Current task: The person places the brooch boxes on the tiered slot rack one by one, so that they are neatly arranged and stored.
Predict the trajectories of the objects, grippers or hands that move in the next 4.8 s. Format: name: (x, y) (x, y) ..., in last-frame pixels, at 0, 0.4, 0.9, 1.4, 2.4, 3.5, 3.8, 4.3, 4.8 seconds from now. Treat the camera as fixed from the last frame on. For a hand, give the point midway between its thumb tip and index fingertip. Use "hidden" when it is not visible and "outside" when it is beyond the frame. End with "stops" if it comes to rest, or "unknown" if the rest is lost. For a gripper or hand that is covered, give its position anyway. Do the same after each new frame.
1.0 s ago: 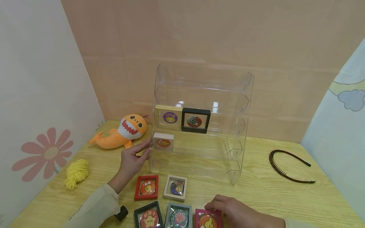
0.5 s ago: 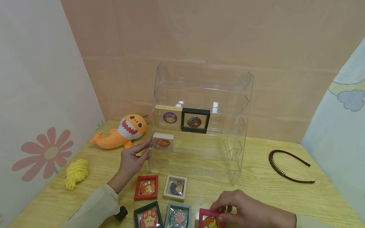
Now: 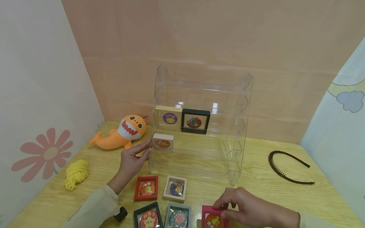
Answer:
magenta brooch box: (215, 218) (216, 215) (216, 201) (217, 185) (212, 153) (194, 141) (190, 143) (187, 145) (186, 146)
right hand: (221, 217) (223, 215) (223, 201) (225, 184) (222, 153) (202, 140) (197, 142) (194, 144) (192, 144)

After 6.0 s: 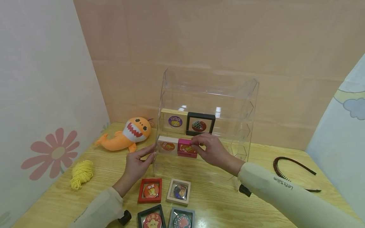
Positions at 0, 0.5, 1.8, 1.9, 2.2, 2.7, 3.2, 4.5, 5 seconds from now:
right hand: (193, 147) (194, 147) (191, 176) (190, 181) (189, 187) (188, 192) (188, 194) (187, 197) (186, 193)

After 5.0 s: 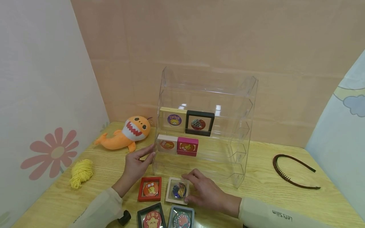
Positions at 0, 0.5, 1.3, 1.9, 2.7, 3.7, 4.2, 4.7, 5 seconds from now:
cream brooch box with dark blue badge: (177, 191) (177, 191) (179, 189) (182, 189) (190, 187) (205, 177) (212, 161) (214, 154) (214, 149)
right hand: (185, 191) (184, 193) (186, 190) (190, 190) (199, 188) (216, 176) (224, 162) (227, 154) (228, 149)

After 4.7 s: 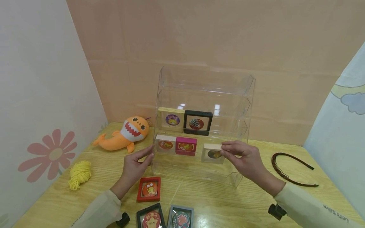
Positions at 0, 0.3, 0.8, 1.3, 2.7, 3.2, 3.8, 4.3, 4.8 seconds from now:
cream brooch box with dark blue badge: (213, 153) (213, 148) (211, 146) (211, 146) (207, 149) stops
right hand: (225, 153) (226, 148) (224, 146) (222, 145) (218, 149) (216, 149) (216, 149) (218, 149) (211, 162)

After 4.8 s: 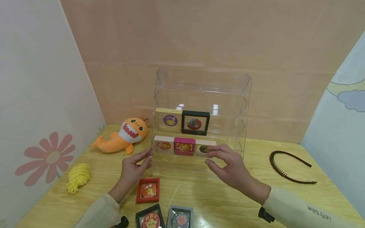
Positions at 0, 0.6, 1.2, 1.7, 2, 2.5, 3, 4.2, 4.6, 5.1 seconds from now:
gray-blue brooch box: (180, 219) (180, 219) (180, 219) (180, 219) (180, 219) (180, 219) (179, 219) (186, 218) (189, 218) (195, 217)
right hand: (209, 161) (198, 191) (192, 211) (191, 217) (189, 219) (188, 222) (187, 221) (193, 220) (197, 218) (204, 218)

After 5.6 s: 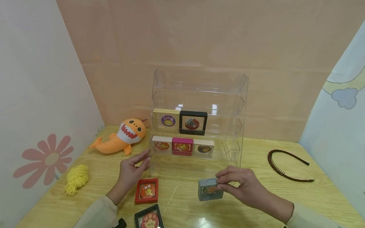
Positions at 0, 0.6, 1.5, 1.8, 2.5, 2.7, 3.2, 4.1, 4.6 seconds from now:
gray-blue brooch box: (210, 189) (230, 150) (229, 139) (228, 141) (225, 144) (225, 144) (224, 146) stops
right hand: (221, 190) (245, 152) (244, 140) (242, 143) (236, 145) (236, 145) (235, 147) stops

